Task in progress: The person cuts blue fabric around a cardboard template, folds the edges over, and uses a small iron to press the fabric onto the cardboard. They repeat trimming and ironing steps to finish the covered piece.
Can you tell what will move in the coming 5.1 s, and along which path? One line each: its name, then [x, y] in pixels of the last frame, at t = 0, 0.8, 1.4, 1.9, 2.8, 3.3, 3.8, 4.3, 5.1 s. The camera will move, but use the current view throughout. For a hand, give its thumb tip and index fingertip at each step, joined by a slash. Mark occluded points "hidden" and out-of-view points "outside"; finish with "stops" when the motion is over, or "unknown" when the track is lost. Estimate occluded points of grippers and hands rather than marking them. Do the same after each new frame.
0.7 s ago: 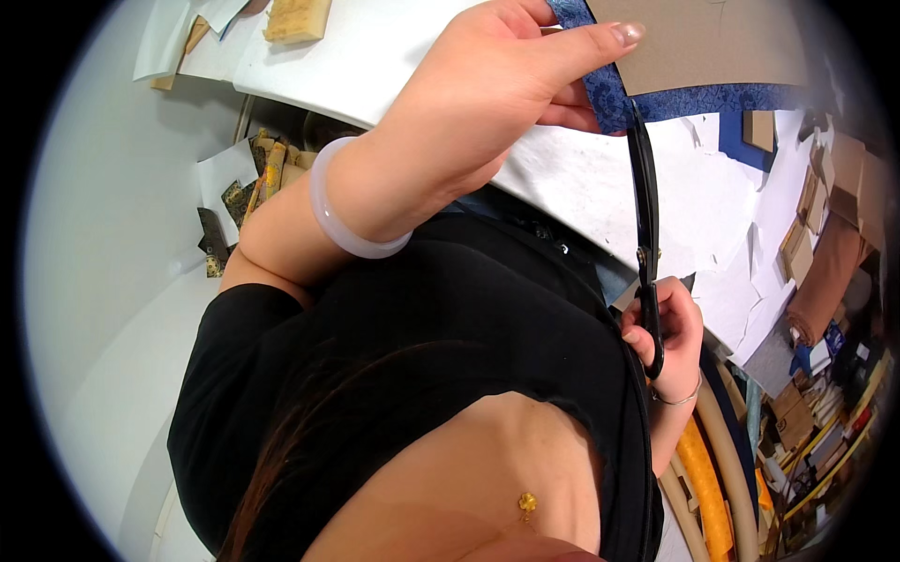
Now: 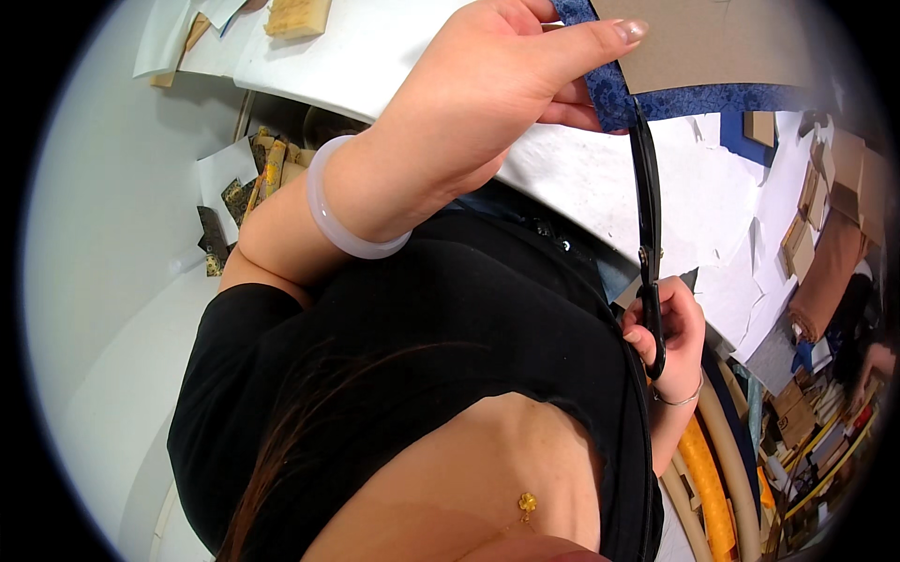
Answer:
large cardboard panel with blue patterned fabric: [706, 35] [710, 45] [725, 46] [726, 45] [491, 24] outside outside outside outside
large black scissors: [650, 253] [647, 262] [649, 263] [649, 260] [667, 246] [704, 247] [648, 215] [636, 202] [640, 201]
left hand: [623, 15]/[633, 52] [625, 21]/[630, 61] [634, 27]/[644, 64] [638, 28]/[642, 58] [468, 34]/[483, 33] [599, 32]/[624, 35] outside/[663, 7] outside outside
right hand: [617, 333]/[646, 312] [611, 336]/[641, 319] [614, 343]/[643, 321] [613, 340]/[644, 318] [648, 341]/[654, 302] [669, 329]/[666, 295] [598, 307]/[626, 268] [587, 286]/[613, 266] [589, 278]/[615, 266]

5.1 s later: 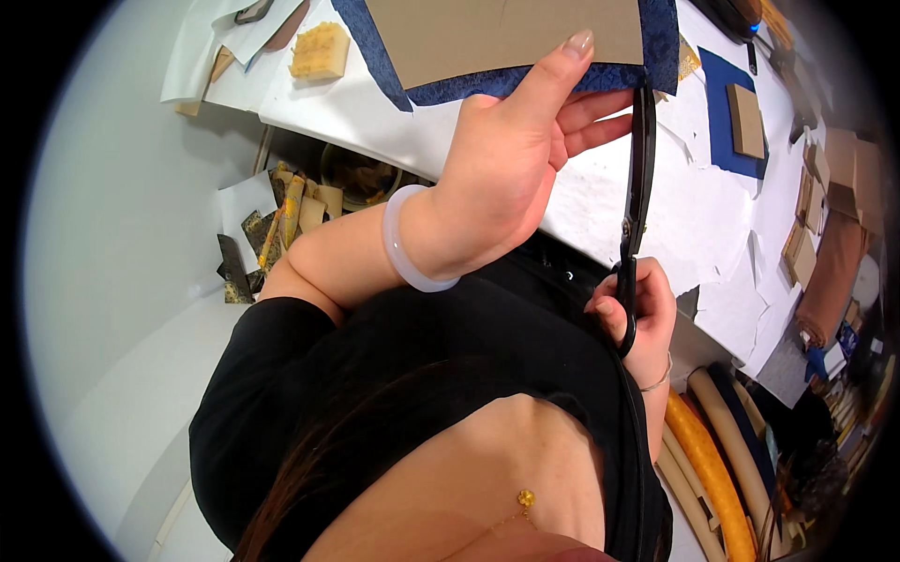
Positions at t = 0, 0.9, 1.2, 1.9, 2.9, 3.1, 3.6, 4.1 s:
large cardboard panel with blue patterned fabric: [509, 25] [509, 37] [512, 39] [521, 42] [488, 18] [520, 67] [596, 102] [523, 80]
large black scissors: [634, 225] [635, 230] [638, 231] hidden [682, 215] [706, 216] [708, 167] [708, 167]
left hand: [573, 34]/[620, 37] [577, 41]/[628, 44] [582, 37]/[616, 33] [592, 35]/[625, 30] [546, 50]/[570, 47] [559, 99]/[576, 101] [609, 165]/[615, 147] [481, 103]/[486, 94]

